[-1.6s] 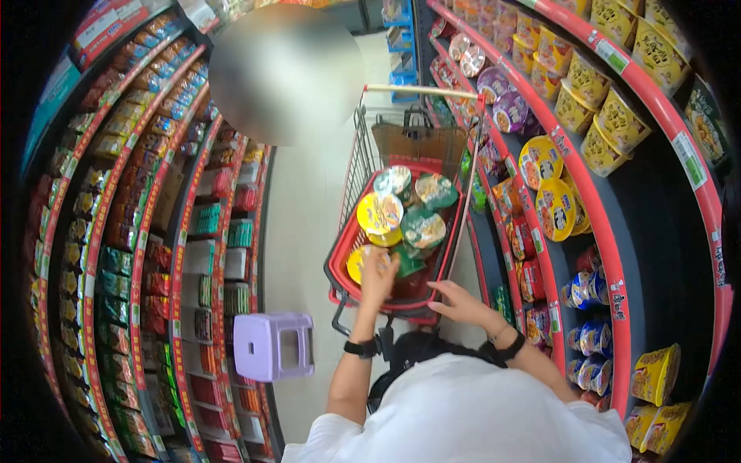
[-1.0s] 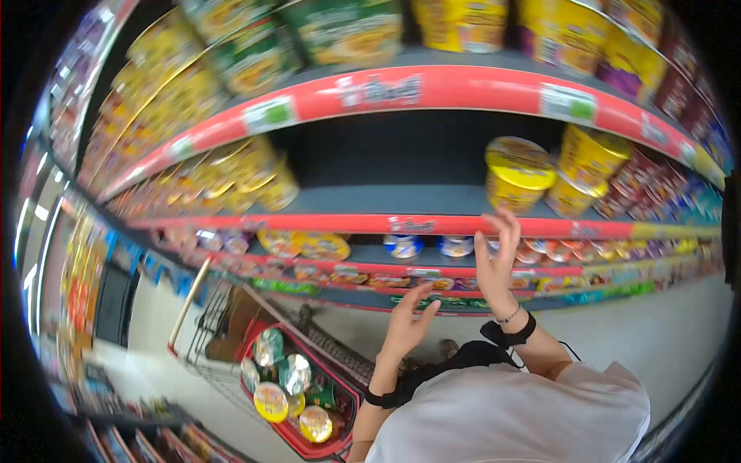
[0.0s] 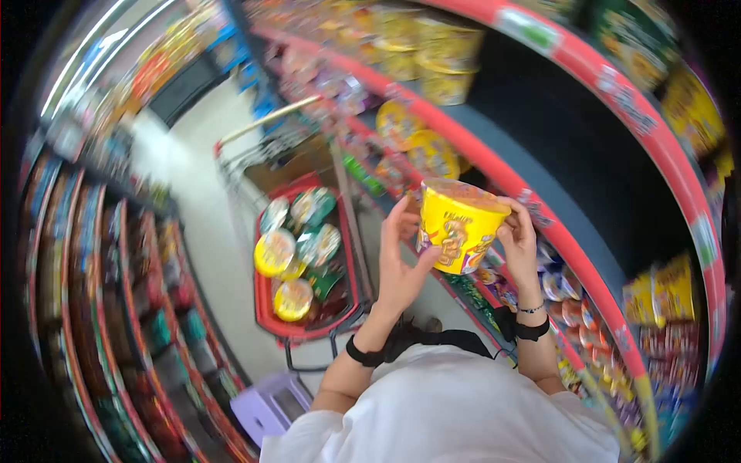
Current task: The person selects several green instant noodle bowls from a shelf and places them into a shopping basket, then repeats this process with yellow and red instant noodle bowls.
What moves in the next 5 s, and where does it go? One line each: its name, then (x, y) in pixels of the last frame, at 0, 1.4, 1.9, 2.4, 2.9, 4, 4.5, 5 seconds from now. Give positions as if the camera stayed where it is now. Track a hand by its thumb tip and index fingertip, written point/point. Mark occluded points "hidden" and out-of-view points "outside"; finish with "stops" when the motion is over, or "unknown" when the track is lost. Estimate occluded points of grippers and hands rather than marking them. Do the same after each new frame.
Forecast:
yellow instant noodle bowl: (460, 226) (322, 297) stops
yellow instant noodle bowl: (675, 289) (675, 289) (673, 279) (516, 217) (398, 238) (278, 296) stops
left hand: (441, 247)/(406, 203) (539, 290)/(548, 268) (557, 309)/(568, 291) (507, 222)/(476, 180) (392, 239)/(353, 215) (291, 289)/(262, 299) (427, 239)/(414, 218) (558, 288)/(564, 264)
right hand: (500, 223)/(504, 198) (610, 285)/(625, 281) (665, 278)/(692, 293) (531, 257)/(570, 205) (431, 248)/(427, 215) (351, 308)/(335, 281) (427, 259)/(427, 246) (647, 308)/(668, 322)

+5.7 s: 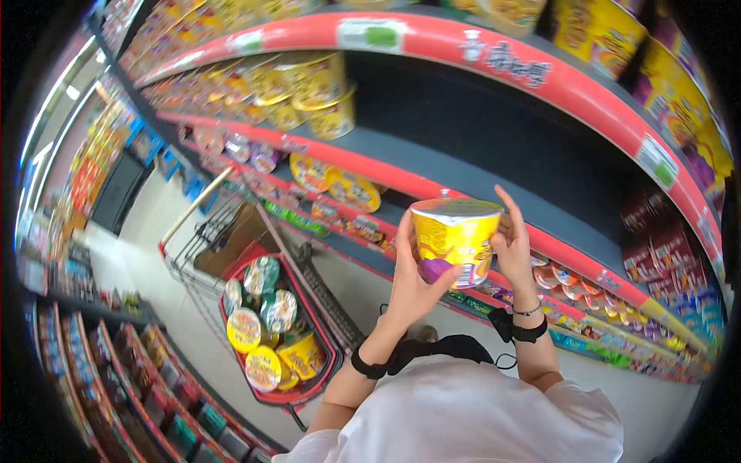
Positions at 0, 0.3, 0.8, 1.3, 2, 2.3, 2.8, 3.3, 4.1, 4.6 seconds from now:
yellow instant noodle bowl: (455, 242) (364, 262) (274, 317) (253, 305) (356, 462) stops
shopping cart with red basket: (255, 295) (255, 295) (255, 295) (255, 295) (252, 299) (255, 299) (264, 304) (282, 322) (321, 350) (322, 361)
left hand: (460, 269)/(415, 212) (368, 273)/(325, 252) (308, 325)/(266, 320) (285, 312)/(241, 316) (340, 329)/(315, 306) (328, 326)/(313, 311) (329, 349)/(314, 328) (373, 366)/(344, 353) (418, 405)/(400, 391) (422, 421)/(403, 411)
right hand: (486, 231)/(496, 196) (404, 244)/(406, 228) (313, 312)/(304, 289) (327, 334)/(321, 320) (348, 333)/(346, 324) (373, 330)/(369, 323) (408, 326)/(402, 320) (412, 327)/(407, 321) (409, 335)/(402, 329) (380, 338)/(370, 330)

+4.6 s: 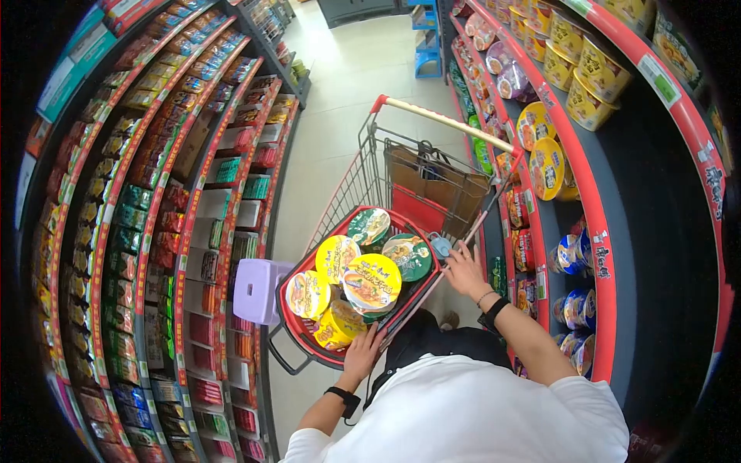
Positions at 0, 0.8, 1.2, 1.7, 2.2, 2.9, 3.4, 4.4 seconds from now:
shopping cart with red basket: (388, 237) (373, 243) (382, 265) (400, 275) (413, 272) (437, 261) (436, 269) (418, 261)
left hand: (378, 352)/(384, 329) (306, 345)/(316, 325) (297, 345)/(308, 329) (301, 346)/(312, 335) (304, 331)/(319, 324) (359, 314)/(373, 311) (400, 356)/(417, 347) outside
right hand: (445, 270)/(447, 258) (393, 309)/(397, 301) (387, 328)/(394, 325) (390, 354)/(396, 352) (394, 352)/(401, 351) (404, 346)/(414, 347) (562, 449)/(576, 451) outside/(590, 458)

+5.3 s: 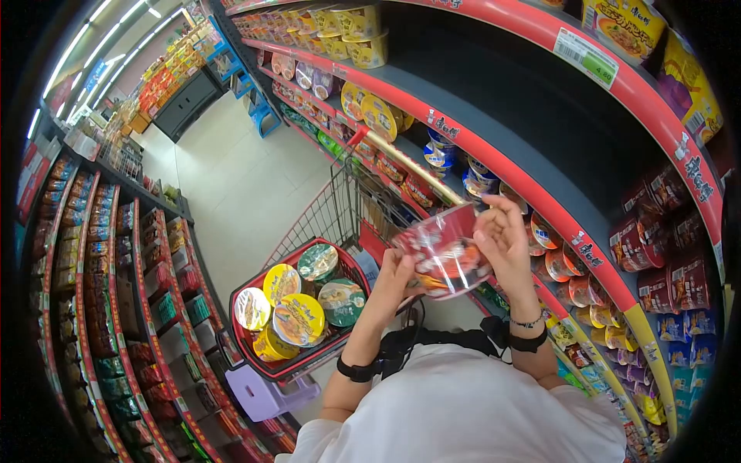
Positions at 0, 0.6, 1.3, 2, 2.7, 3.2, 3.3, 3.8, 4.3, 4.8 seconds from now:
dark red instant noodle bowl: (446, 251) (422, 229) (390, 231) (395, 278) stops
dark red instant noodle bowl: (638, 243) (638, 243) (638, 243) (638, 243) (639, 243) (595, 218) (544, 231) (470, 239) (461, 236) (456, 245)
left hand: (399, 251)/(416, 252) (376, 232)/(430, 232) (389, 270)/(359, 226) (390, 281)/(391, 285) (508, 273)/(517, 254) (510, 270)/(514, 239) (491, 245)/(489, 207) (442, 247)/(445, 204) (445, 265)/(421, 221) (455, 286)/(422, 237)
right hand: (476, 233)/(484, 198) (461, 235)/(449, 212) (423, 239)/(426, 212) (410, 291)/(415, 286) (645, 243)/(671, 249) (614, 259)/(634, 240) (601, 249)/(590, 228) (514, 230)/(486, 228) (500, 213)/(497, 198) (478, 209)/(478, 201)

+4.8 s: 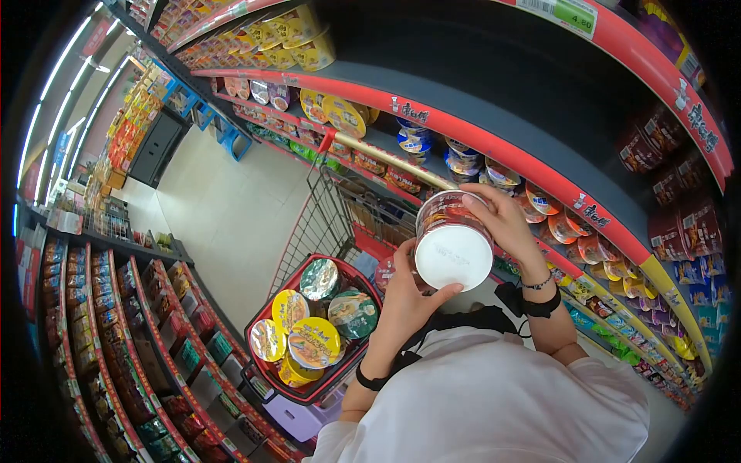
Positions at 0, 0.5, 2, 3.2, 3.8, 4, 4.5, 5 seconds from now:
dark red instant noodle bowl: (453, 240) (422, 229) (407, 281) stops
dark red instant noodle bowl: (702, 230) (702, 230) (702, 230) (410, 235) (412, 254) (400, 254) stops
dark red instant noodle bowl: (668, 238) (668, 238) (668, 238) (668, 238) (668, 238) (668, 238) (677, 235) (638, 206)
left hand: (459, 286)/(414, 241) (380, 245)/(383, 232) (580, 278)/(587, 245) (356, 250)/(369, 241) (399, 259)/(376, 243) (449, 245)/(435, 219) (586, 289)/(594, 261) (580, 223)/(574, 190)
right hand: (467, 199)/(465, 188) (444, 220)/(443, 183) (697, 249)/(718, 268) (433, 255)/(439, 217) (447, 267)/(446, 246) (487, 243)/(489, 226) (679, 252)/(700, 260) (655, 242)/(675, 229)

